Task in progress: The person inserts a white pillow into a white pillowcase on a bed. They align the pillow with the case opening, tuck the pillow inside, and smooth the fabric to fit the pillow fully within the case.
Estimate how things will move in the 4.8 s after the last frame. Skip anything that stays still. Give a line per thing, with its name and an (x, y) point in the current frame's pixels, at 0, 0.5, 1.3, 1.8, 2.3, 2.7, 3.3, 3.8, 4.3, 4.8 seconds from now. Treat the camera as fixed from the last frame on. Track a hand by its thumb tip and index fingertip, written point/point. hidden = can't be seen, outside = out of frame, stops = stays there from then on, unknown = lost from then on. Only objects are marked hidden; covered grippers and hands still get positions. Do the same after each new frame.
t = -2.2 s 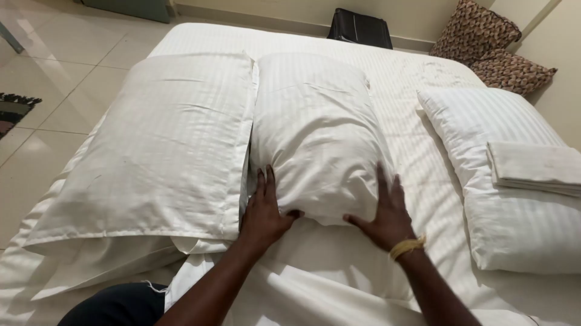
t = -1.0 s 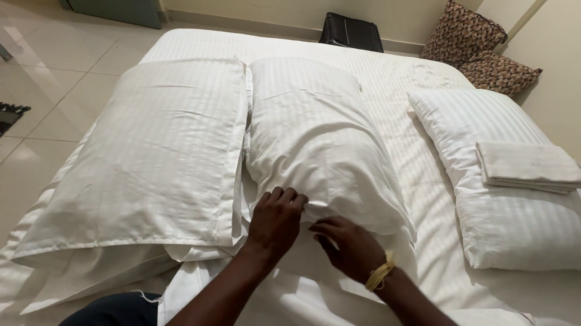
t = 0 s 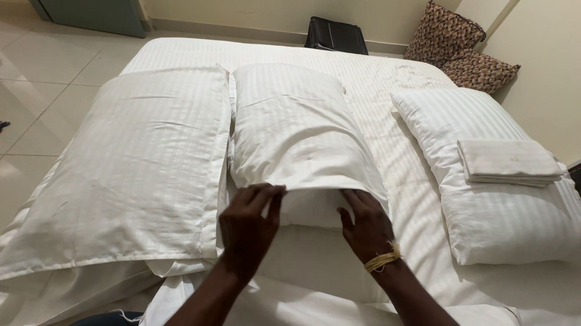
white pillow: (302, 154) (301, 154) (302, 157) (302, 157) (302, 157) (299, 158) (306, 115) (298, 107) (332, 154) (347, 163)
white striped pillowcase: (300, 138) (298, 138) (300, 143) (301, 149) (302, 153) (300, 154) (307, 102) (302, 95) (336, 146) (350, 159)
left hand: (279, 193)/(280, 189) (302, 226)/(297, 197) (292, 200)/(281, 169) (297, 201)/(284, 175) (263, 218)/(241, 208) (277, 197)/(239, 190) (322, 123)/(307, 106) (364, 117)/(345, 62) (372, 202)/(364, 162) (294, 181)/(261, 183)
right hand: (340, 209)/(340, 190) (351, 199)/(363, 186) (389, 189)/(386, 181) (388, 178)/(396, 168) (351, 233)/(357, 223) (350, 197)/(371, 172) (330, 181)/(341, 161) (296, 184)/(301, 167) (286, 170)/(307, 152) (405, 193)/(420, 173)

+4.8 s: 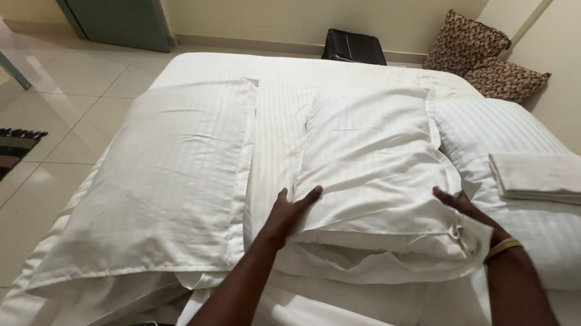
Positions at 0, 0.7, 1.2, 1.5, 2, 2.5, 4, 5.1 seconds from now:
white pillow: (374, 172) (334, 161) (333, 162) (333, 165) (332, 166) (339, 170) (350, 169) (358, 174)
white striped pillowcase: (374, 168) (334, 154) (333, 155) (333, 158) (333, 158) (336, 155) (342, 155) (348, 155)
left hand: (320, 191)/(283, 191) (312, 198)/(275, 169) (305, 241)/(275, 175) (290, 237)/(275, 174) (258, 252)/(265, 203) (268, 243)/(287, 223) (400, 232)/(400, 244) (304, 228)/(299, 230)
right hand: (432, 203)/(446, 181) (385, 203)/(399, 170) (333, 251)/(326, 242) (329, 249)/(302, 234) (329, 249)/(309, 231) (340, 243)/(334, 202) (431, 262)/(419, 210) (416, 236)/(431, 203)

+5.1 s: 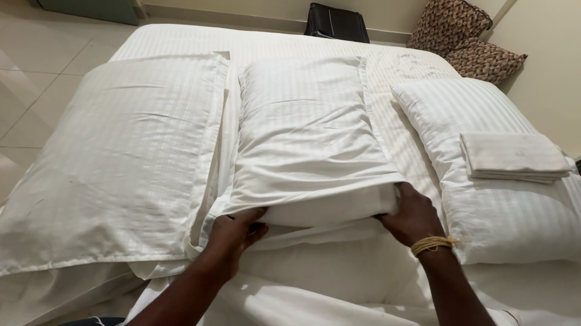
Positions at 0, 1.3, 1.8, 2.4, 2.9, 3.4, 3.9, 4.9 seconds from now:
white pillow: (313, 152) (303, 144) (302, 141) (303, 146) (306, 151) (304, 157) (306, 130) (308, 137)
white striped pillowcase: (310, 134) (302, 131) (300, 128) (301, 128) (305, 129) (302, 130) (304, 111) (309, 107)
left hand: (261, 209)/(260, 211) (257, 194)/(256, 187) (254, 194)/(259, 192) (258, 189)/(258, 190) (249, 211)/(245, 211) (253, 213)/(243, 211) (277, 163)/(254, 165) (364, 166)/(334, 150)
right hand: (376, 216)/(394, 184) (318, 223)/(300, 201) (308, 209)/(294, 188) (313, 221)/(280, 192) (312, 228)/(280, 204) (341, 253)/(346, 188) (355, 177)/(361, 157) (369, 184)/(365, 180)

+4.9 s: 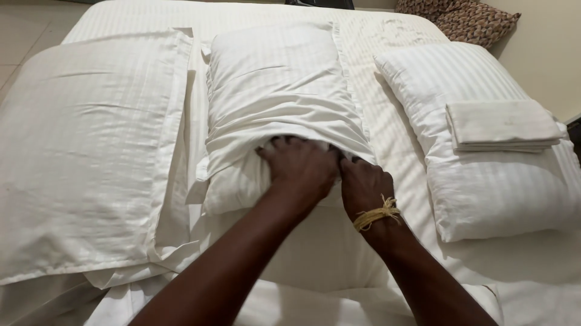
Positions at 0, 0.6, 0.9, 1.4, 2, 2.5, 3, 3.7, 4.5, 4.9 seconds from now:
white pillow: (281, 125) (281, 121) (282, 122) (282, 128) (283, 134) (279, 134) (278, 137) (278, 148) stops
white striped pillowcase: (280, 91) (281, 82) (283, 81) (278, 86) (279, 97) (273, 97) (270, 98) (270, 107) (277, 105) (275, 105)
left hand: (343, 155)/(311, 138) (361, 152)/(318, 127) (365, 139)/(308, 110) (331, 153)/(284, 127) (263, 161)/(235, 153) (244, 155)/(237, 154) (242, 153)/(231, 158) (255, 158)/(234, 179) (323, 169)/(296, 167) (314, 171)/(290, 168)
right hand: (351, 173)/(347, 169) (349, 173)/(346, 175) (352, 174)/(346, 177) (369, 176)/(351, 159) (293, 201)/(271, 157) (300, 195)/(268, 160) (299, 204)/(263, 176) (274, 246)/(261, 187) (319, 193)/(336, 151) (316, 187)/(342, 145)

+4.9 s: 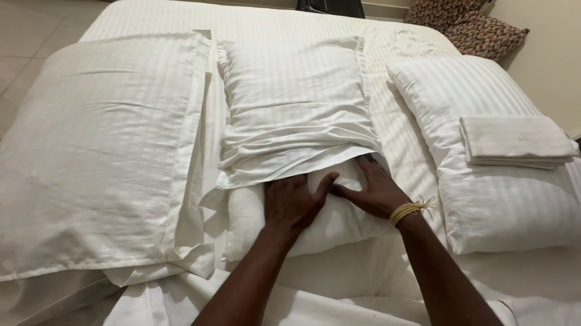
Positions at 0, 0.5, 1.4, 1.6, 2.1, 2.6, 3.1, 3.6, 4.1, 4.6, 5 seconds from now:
white striped pillowcase: (296, 109) (298, 107) (299, 108) (297, 108) (300, 107) (294, 104) (298, 100) (296, 101) (296, 98) (303, 91) (304, 86)
left hand: (336, 174)/(309, 171) (332, 175)/(308, 161) (362, 238)/(356, 179) (359, 204)/(352, 184) (367, 190)/(352, 194) (303, 188)/(277, 162) (299, 159)/(248, 130) (295, 149)/(258, 148) (286, 140)/(257, 140) (318, 137)/(281, 143) (322, 129)/(269, 114)
right hand: (333, 191)/(359, 150) (340, 157)/(360, 142) (356, 167)/(375, 144) (353, 165)/(367, 148) (371, 152)/(364, 150) (349, 153)/(372, 146) (268, 203)/(303, 138) (260, 201)/(299, 147) (288, 173)/(296, 155) (290, 169)/(300, 159) (293, 176)/(305, 166)

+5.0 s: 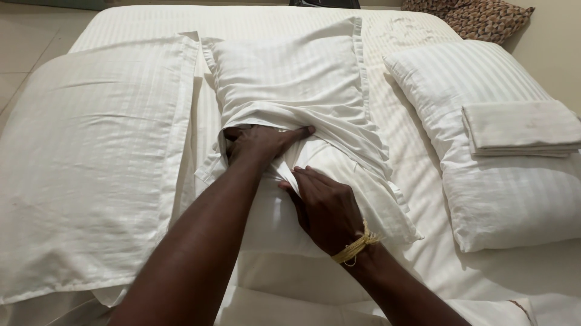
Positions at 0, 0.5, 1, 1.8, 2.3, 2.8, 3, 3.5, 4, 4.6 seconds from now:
white pillow: (298, 147) (295, 151) (296, 153) (287, 159) (285, 158) (288, 159) (297, 160) (288, 158) (284, 158) (282, 157)
white striped pillowcase: (292, 87) (289, 88) (289, 90) (291, 96) (288, 93) (290, 92) (294, 96) (282, 96) (275, 96) (273, 97)
left hand: (315, 132)/(260, 117) (304, 123)/(248, 138) (307, 158)/(270, 145) (304, 166)/(333, 132) (286, 168)/(305, 126) (382, 146)/(354, 125) (383, 139)/(356, 128) (261, 160)/(230, 144) (269, 162)/(234, 141) (270, 162)/(243, 143)
right hand: (284, 186)/(297, 173) (290, 183)/(290, 173) (337, 160)/(378, 131) (304, 172)/(325, 138) (294, 171)/(312, 129) (347, 187)/(348, 166) (344, 180)/(358, 161) (312, 168)/(314, 141) (268, 189)/(298, 135) (302, 159)/(306, 142)

